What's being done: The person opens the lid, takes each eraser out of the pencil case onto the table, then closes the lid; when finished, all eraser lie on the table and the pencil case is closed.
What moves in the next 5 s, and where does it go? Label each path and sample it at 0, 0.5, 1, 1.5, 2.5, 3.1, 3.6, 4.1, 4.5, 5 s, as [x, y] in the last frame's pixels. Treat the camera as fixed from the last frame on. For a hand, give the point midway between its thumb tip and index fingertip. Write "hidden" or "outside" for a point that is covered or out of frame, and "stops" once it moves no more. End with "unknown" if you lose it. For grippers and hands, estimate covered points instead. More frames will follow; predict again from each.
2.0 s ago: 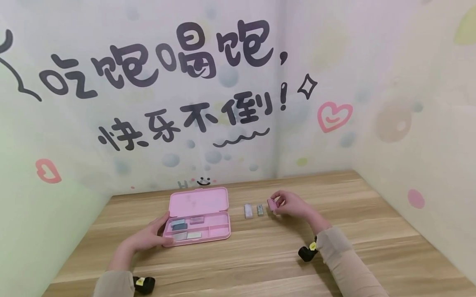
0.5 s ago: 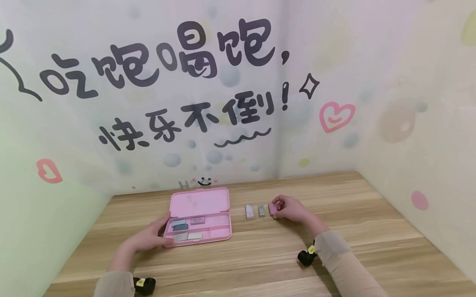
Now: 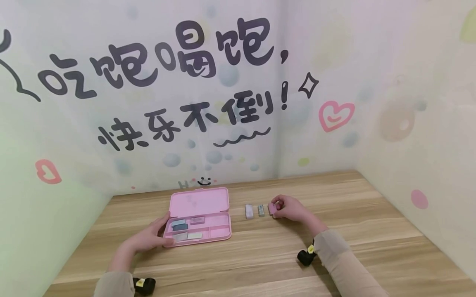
purple eraser: [197, 220] [197, 220] [197, 220] [197, 220] [197, 220] [197, 220] [197, 220] [198, 214] [204, 210] [210, 208]
right hand: [272, 209] [272, 209] [266, 203] [232, 207] [198, 217] [198, 219] [199, 221] [198, 212] [204, 209] [211, 208]

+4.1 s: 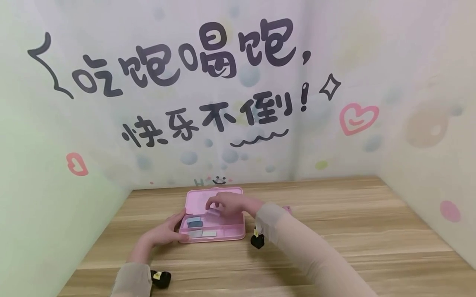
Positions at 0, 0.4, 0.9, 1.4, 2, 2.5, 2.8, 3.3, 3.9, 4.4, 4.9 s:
purple eraser: [213, 212] [219, 209] [225, 207] [241, 204] [266, 201] [284, 202] [290, 204] [298, 207] [301, 209] stops
right hand: [213, 210] [219, 208] [226, 207] [240, 205] [264, 203] [283, 204] [289, 204] [298, 208] stops

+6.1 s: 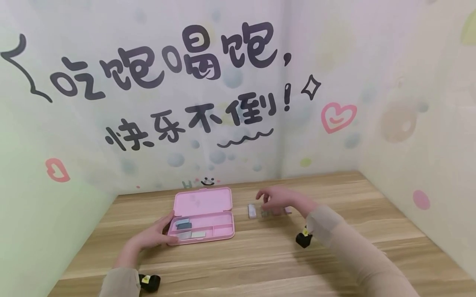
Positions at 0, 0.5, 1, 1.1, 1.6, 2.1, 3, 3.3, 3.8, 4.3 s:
white eraser: [199, 234] [199, 234] [199, 234] [199, 234] [199, 235] [199, 235] [199, 234] [201, 227] [215, 218] [229, 213]
right hand: [258, 204] [219, 215] [201, 231] [200, 232] [200, 234] [200, 235] [200, 234] [200, 227] [215, 219] [228, 215]

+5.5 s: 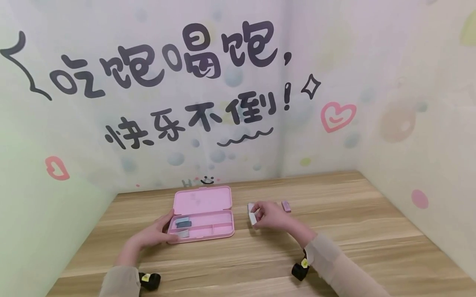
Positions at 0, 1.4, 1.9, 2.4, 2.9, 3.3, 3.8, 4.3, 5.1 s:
right hand: [251, 221] [252, 227] [252, 222] [226, 217] [197, 224] [187, 229] [181, 234] [181, 236] [182, 229]

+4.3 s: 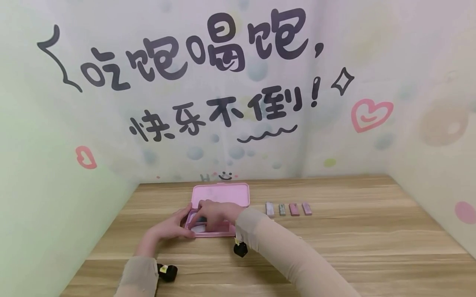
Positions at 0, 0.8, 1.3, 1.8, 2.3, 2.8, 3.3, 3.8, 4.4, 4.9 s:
light grey eraser: [199, 229] [198, 224] [209, 219] [228, 214] [253, 211] [273, 212] [282, 216] [285, 222] stops
right hand: [198, 230] [200, 224] [208, 218] [227, 215] [251, 212] [271, 214] [280, 218] [283, 223] stops

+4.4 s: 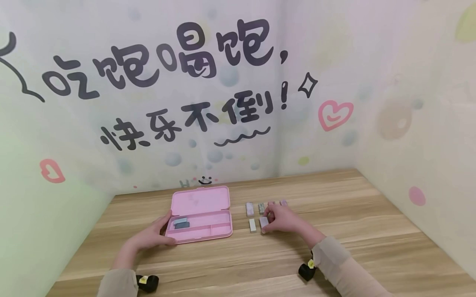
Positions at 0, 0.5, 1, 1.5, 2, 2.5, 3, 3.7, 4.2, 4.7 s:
dark blue eraser: [181, 225] [181, 225] [181, 225] [181, 225] [181, 225] [181, 225] [182, 225] [184, 216] [196, 208] [215, 203]
right hand: [262, 224] [262, 225] [257, 214] [220, 210] [190, 217] [181, 222] [181, 225] [185, 214] [196, 208] [214, 204]

